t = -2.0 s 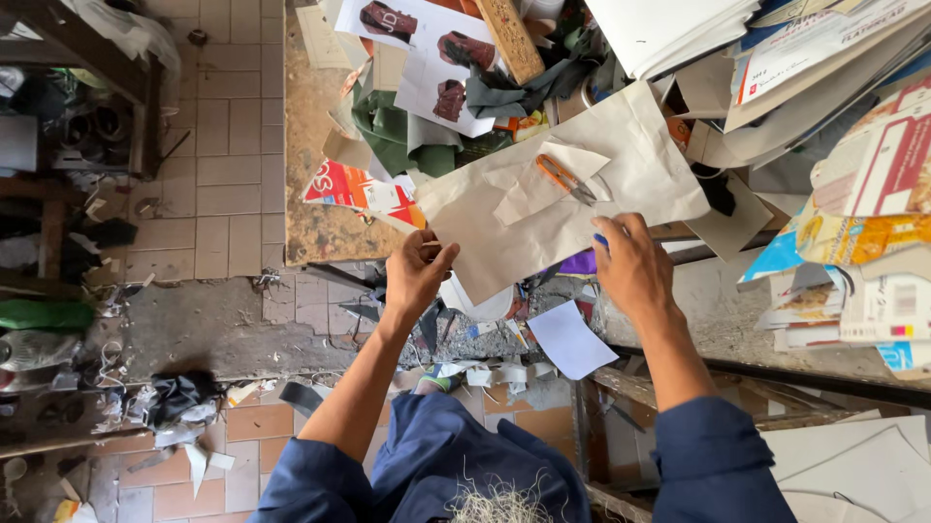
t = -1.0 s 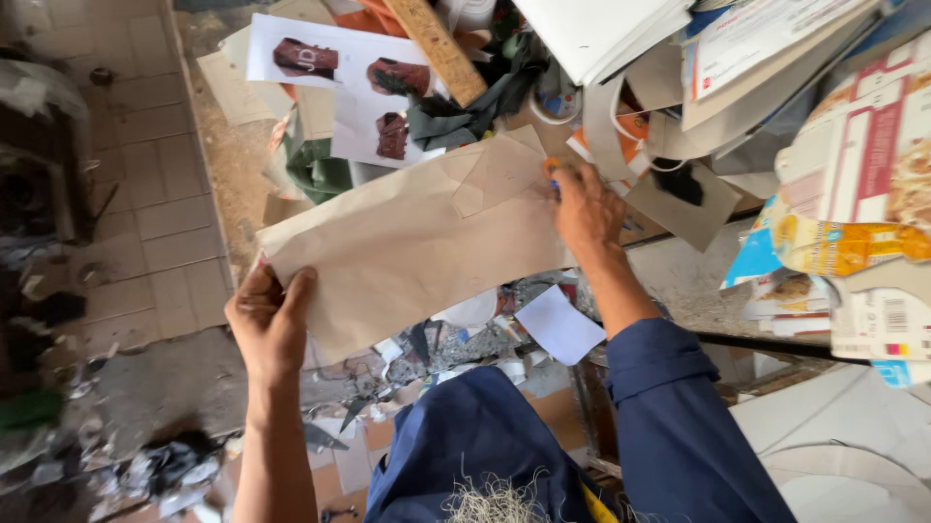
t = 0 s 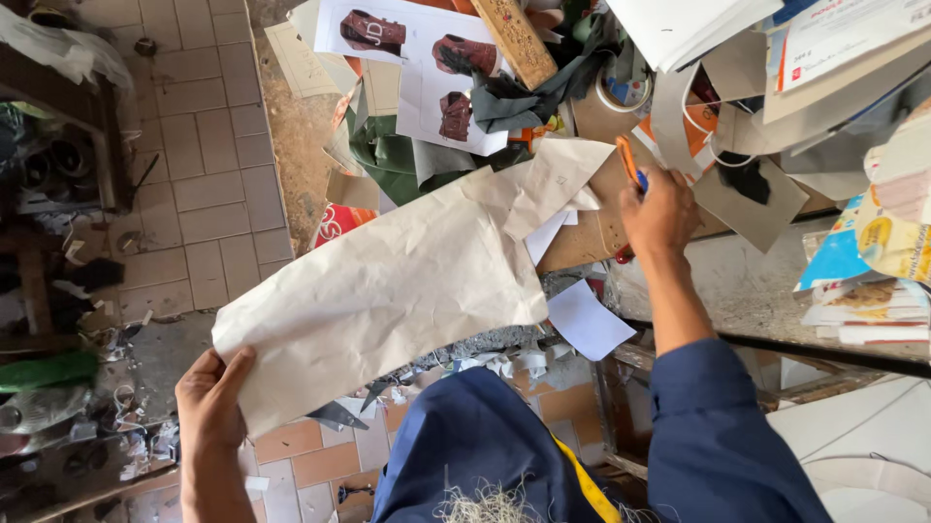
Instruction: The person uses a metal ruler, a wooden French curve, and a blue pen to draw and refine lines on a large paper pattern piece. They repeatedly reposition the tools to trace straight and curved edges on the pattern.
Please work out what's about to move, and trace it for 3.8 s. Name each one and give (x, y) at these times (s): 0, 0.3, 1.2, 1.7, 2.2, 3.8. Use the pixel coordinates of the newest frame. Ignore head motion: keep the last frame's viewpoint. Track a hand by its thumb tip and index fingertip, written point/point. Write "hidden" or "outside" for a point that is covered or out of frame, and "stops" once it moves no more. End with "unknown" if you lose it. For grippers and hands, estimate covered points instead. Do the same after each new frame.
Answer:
long cream paper sheet: (386, 302) (385, 317) outside outside outside hidden
orange thread snips: (630, 164) (578, 162) hidden hidden hidden hidden
blue pen: (642, 182) (581, 275) outside outside outside outside
left hand: (246, 350)/(250, 344) (251, 374)/(258, 363) outside outside outside outside
right hand: (624, 183)/(635, 171) (547, 256)/(558, 268) outside outside outside outside

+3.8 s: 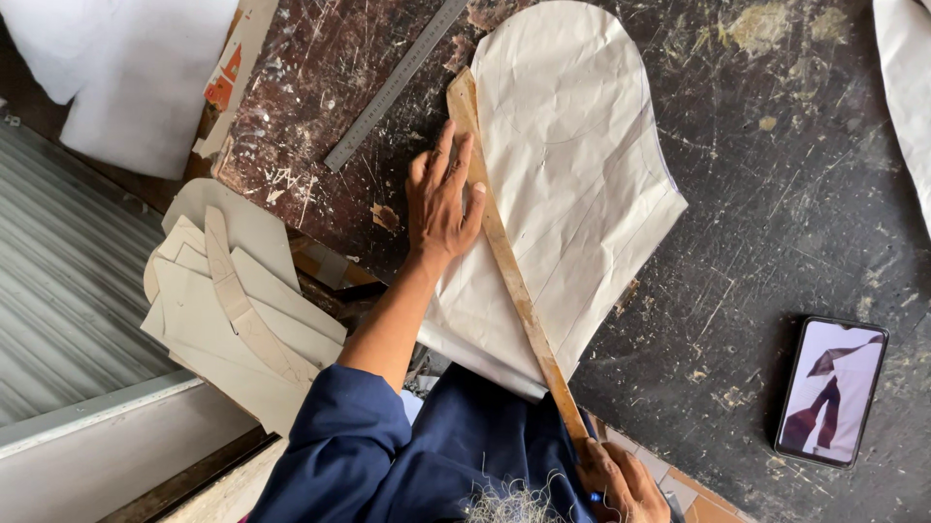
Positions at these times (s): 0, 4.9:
wooden French curve: (512, 276) (530, 337)

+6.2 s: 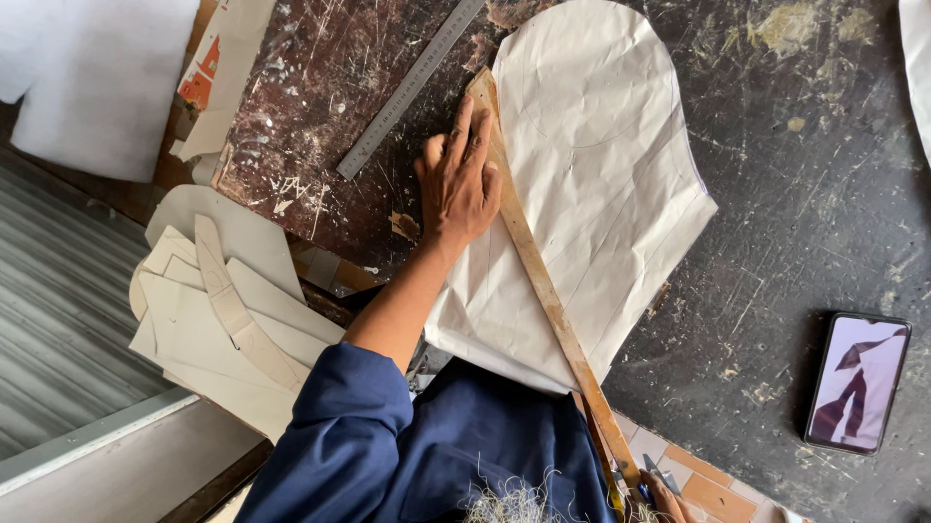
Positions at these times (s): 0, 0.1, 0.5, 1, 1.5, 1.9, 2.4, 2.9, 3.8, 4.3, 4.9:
blue pen: hidden hidden hidden hidden (648, 487) (777, 510) (778, 503) (616, 477) (701, 487) (688, 493) (692, 495)
wooden French curve: (541, 283) (539, 281) (539, 277) (538, 278) (544, 292) (533, 300) (534, 310) (543, 298) (576, 305) stops
left hand: (488, 163)/(487, 98) (489, 163)/(487, 99) (490, 161)/(488, 97) (492, 154)/(491, 90) (492, 155)/(491, 92) (487, 175)/(486, 124) (498, 173)/(494, 123) (499, 150)/(506, 85) (505, 157)/(493, 101) (494, 157)/(482, 105) (498, 158)/(492, 100)
right hand: (620, 462)/(627, 459) (619, 460)/(626, 456) (619, 462)/(626, 455) (628, 473)/(636, 462) (634, 484)/(646, 458) (765, 489)/(780, 471) (771, 486)/(781, 473) (612, 486)/(616, 455) (668, 462)/(689, 460) (658, 464)/(678, 462) (661, 459)/(676, 458)

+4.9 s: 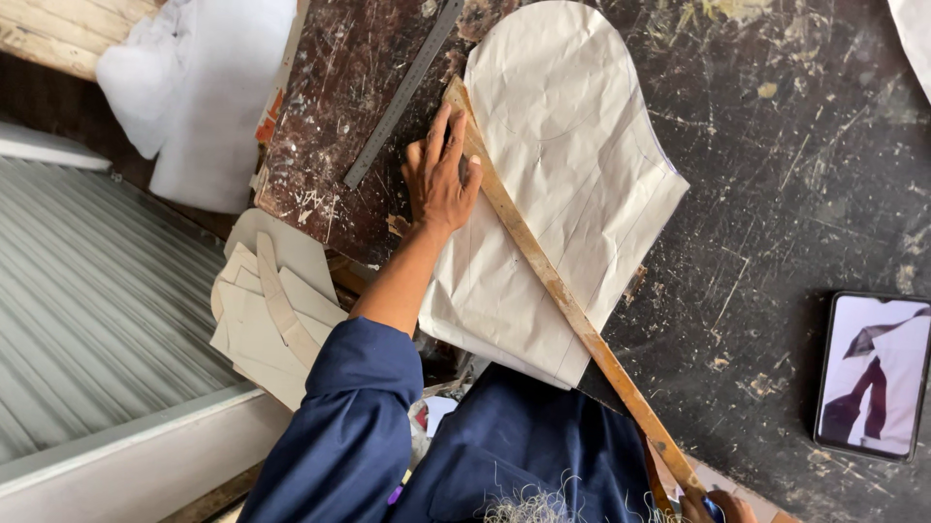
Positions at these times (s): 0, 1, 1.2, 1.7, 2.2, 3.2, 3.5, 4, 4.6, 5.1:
blue pen: (711, 507) (770, 512) (816, 410) (522, 69) (515, 72) (585, 304) (695, 291) (727, 277) (563, 292) (554, 296)
wooden French curve: (560, 295) (574, 288) (574, 280) (540, 239) (526, 234) (533, 276) (650, 241) (690, 230) (690, 242) (690, 242)
left hand: (476, 157)/(464, 105) (483, 152)/(463, 100) (483, 151)/(464, 105) (478, 155)/(459, 109) (470, 166)/(454, 118) (455, 155)/(446, 125) (462, 163)/(449, 132) (472, 157)/(454, 123) (418, 119)/(405, 94) (415, 138)/(399, 120)
right hand: (675, 465)/(696, 466) (754, 447)/(753, 450) (814, 344)/(782, 343) (500, 62)/(500, 71) (498, 76)/(495, 73) (555, 324)/(564, 287) (645, 290)/(668, 262) (675, 269)/(706, 244) (532, 302)/(535, 272) (526, 302)/(531, 276)

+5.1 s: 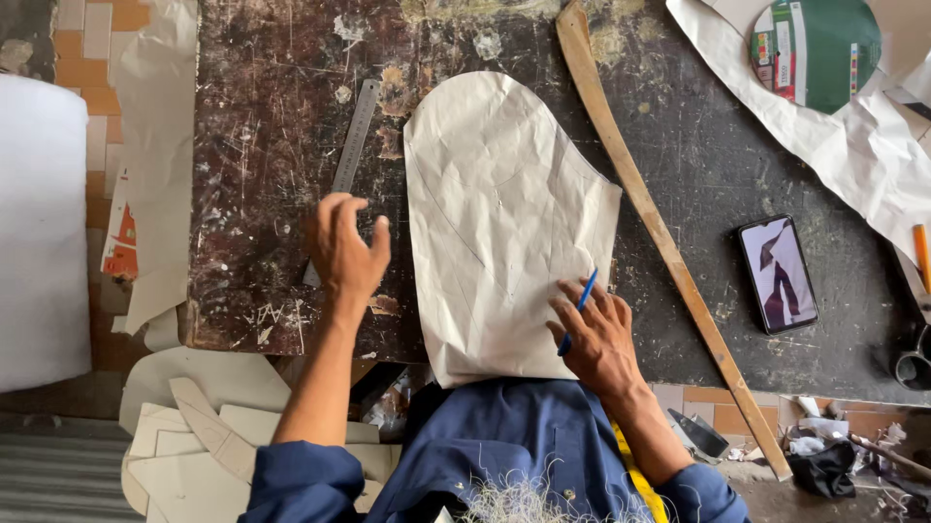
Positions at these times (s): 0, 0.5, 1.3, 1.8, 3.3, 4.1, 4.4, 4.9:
blue pen: (577, 311) (580, 309) (578, 312) (584, 308) (585, 310) (594, 266) (581, 190) (573, 172)
metal ruler: (343, 177) (338, 175) (335, 188) (426, 196) (391, 218) (514, 177) (526, 181) (533, 174)
left hand: (379, 217)/(359, 204) (345, 214)/(318, 200) (342, 212)/(342, 221) (436, 216)/(435, 221) (413, 239)/(419, 240) (497, 229)/(491, 201) (500, 242)/(505, 204) (528, 245)/(520, 206)
right hand: (552, 326)/(552, 301) (550, 326)/(550, 301) (548, 329)/(548, 304) (555, 325)/(554, 302) (555, 328)/(555, 305) (554, 279)/(561, 253) (552, 212)/(549, 181) (541, 191)/(544, 162)

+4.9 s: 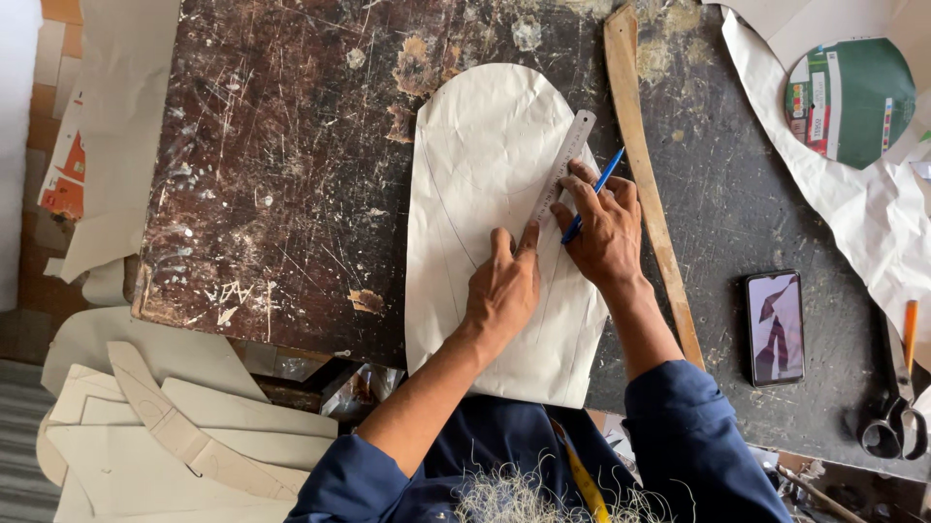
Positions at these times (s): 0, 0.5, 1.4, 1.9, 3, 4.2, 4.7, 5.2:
blue pen: (594, 195) (634, 177) (602, 200) (614, 219) (583, 225) (583, 245) (567, 253) (708, 348)
wooden French curve: (655, 225) (655, 225) (655, 225) (655, 225) (655, 225) (655, 225) (655, 225) (661, 249)
metal ruler: (551, 189) (552, 190) (551, 190) (543, 201) (542, 205) (538, 204) (537, 206) (377, 159)
left hand: (532, 263)/(531, 220) (535, 261)/(529, 222) (536, 262)/(529, 222) (520, 262)/(522, 224) (510, 271)/(520, 235) (497, 270)/(506, 235) (497, 272)/(507, 236) (386, 234)/(379, 197)
right hand: (556, 208)/(565, 177) (634, 158)/(616, 160) (581, 184)/(581, 182) (606, 208)/(603, 192) (569, 218)/(578, 207) (575, 231)/(571, 225) (557, 239)/(558, 232) (670, 341)/(689, 327)

